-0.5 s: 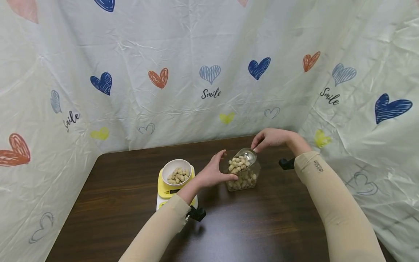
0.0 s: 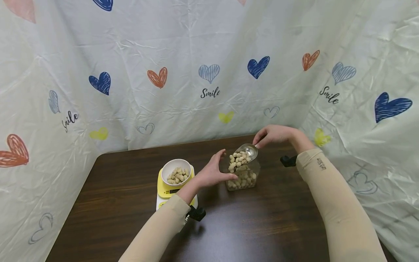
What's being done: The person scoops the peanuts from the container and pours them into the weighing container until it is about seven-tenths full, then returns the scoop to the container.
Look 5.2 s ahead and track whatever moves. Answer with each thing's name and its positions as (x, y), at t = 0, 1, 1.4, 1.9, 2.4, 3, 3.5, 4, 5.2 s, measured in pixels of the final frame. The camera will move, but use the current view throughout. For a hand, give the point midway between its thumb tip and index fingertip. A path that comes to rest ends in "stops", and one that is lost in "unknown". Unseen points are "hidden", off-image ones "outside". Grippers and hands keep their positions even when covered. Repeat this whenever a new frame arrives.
metal scoop: (244, 156) (244, 152) (242, 150) (234, 149) (220, 149) (198, 152) (186, 159) (186, 158) (193, 153)
scoopful of peanuts: (239, 160) (239, 155) (236, 153) (227, 151) (213, 151) (193, 155) (181, 161) (182, 164) (175, 173)
left hand: (236, 162) (232, 161) (216, 160) (183, 161) (170, 169) (173, 173) (174, 174) unknown
right hand: (262, 146) (263, 145) (262, 145) (255, 144) (241, 145) (220, 149) (207, 154) (204, 151) (210, 146)

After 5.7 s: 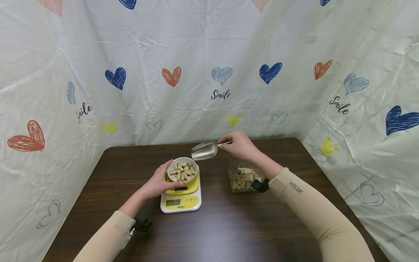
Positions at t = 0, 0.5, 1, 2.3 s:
metal scoop: (206, 151) (219, 145) (245, 142) (247, 167)
right hand: (224, 145) (240, 141) (268, 139) (262, 161)

